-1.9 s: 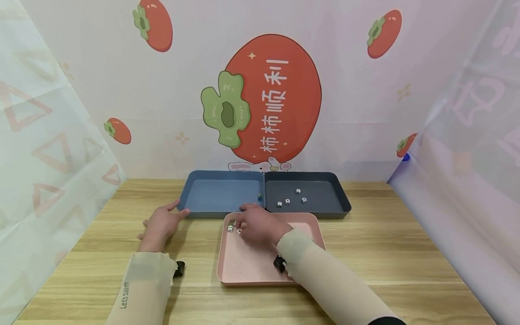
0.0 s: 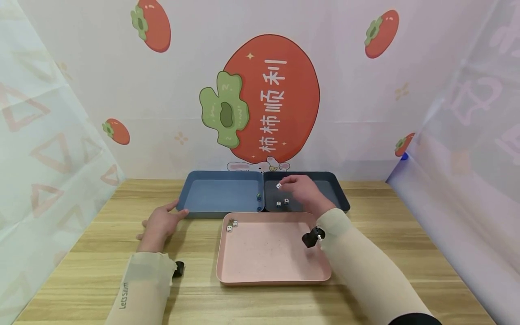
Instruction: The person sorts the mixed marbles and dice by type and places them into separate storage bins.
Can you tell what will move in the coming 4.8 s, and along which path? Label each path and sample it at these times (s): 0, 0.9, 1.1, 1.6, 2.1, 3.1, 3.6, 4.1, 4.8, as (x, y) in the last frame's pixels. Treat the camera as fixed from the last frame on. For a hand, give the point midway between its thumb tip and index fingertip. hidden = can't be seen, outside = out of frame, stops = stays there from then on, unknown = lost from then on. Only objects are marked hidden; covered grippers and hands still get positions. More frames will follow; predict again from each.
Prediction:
white die: (279, 186) (301, 181) (300, 208) stops
right hand: (280, 187) (302, 181) (302, 180) (301, 179) (289, 178) (235, 220) (232, 223) stops

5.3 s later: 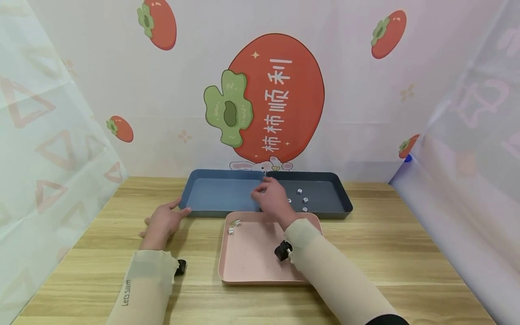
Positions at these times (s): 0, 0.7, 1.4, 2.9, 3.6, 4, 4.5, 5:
white die: (231, 231) (231, 231) (231, 231) (231, 231) (236, 234) (236, 234) (237, 235) (242, 203)
blue glass marble: (253, 195) (264, 184) (262, 208) stops
right hand: (252, 194) (263, 183) (263, 182) (233, 233) (236, 234) (236, 237) (238, 238) (241, 208)

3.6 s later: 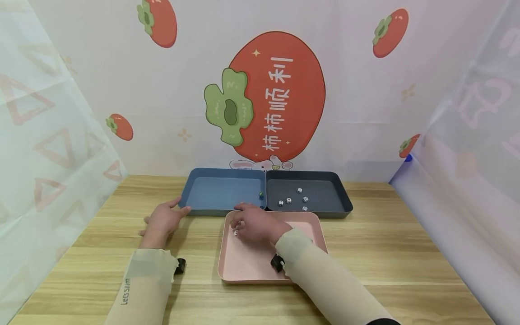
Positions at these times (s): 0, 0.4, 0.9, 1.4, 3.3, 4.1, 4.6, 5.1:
white die: (236, 233) (236, 233) (237, 234) (242, 202) (309, 205) stops
right hand: (236, 233) (236, 236) (238, 237) (241, 207) (299, 176) (281, 172) (243, 217) (239, 224)

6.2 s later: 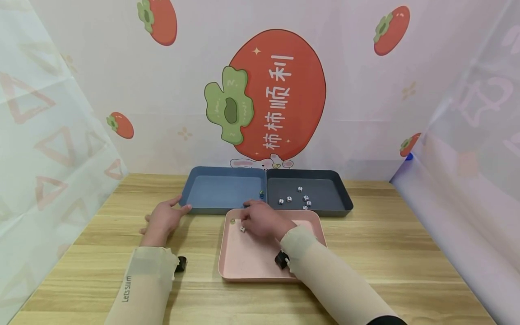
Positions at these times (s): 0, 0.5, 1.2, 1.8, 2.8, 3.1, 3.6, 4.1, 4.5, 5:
white die: (242, 229) (241, 230) (241, 217) (278, 180) (289, 191) stops
right hand: (242, 225) (241, 231) (241, 220) (277, 183) (308, 179) (311, 181) (306, 177) (285, 183) (251, 212) (234, 223)

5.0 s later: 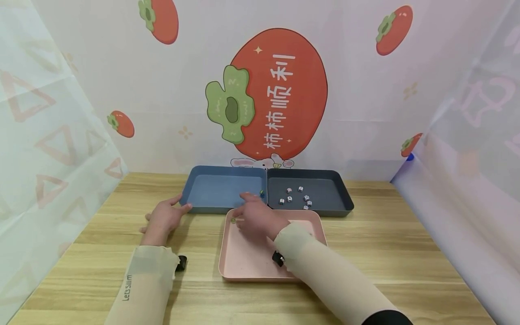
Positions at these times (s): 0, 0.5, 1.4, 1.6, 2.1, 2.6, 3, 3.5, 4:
yellow-green glass marble: (233, 220) (232, 221) (232, 214) (244, 194) (262, 178) (263, 179) (262, 181) (262, 187) (262, 187)
right hand: (235, 223) (231, 226) (232, 218) (242, 198) (260, 176) (261, 179) (260, 180) (266, 172) (285, 164)

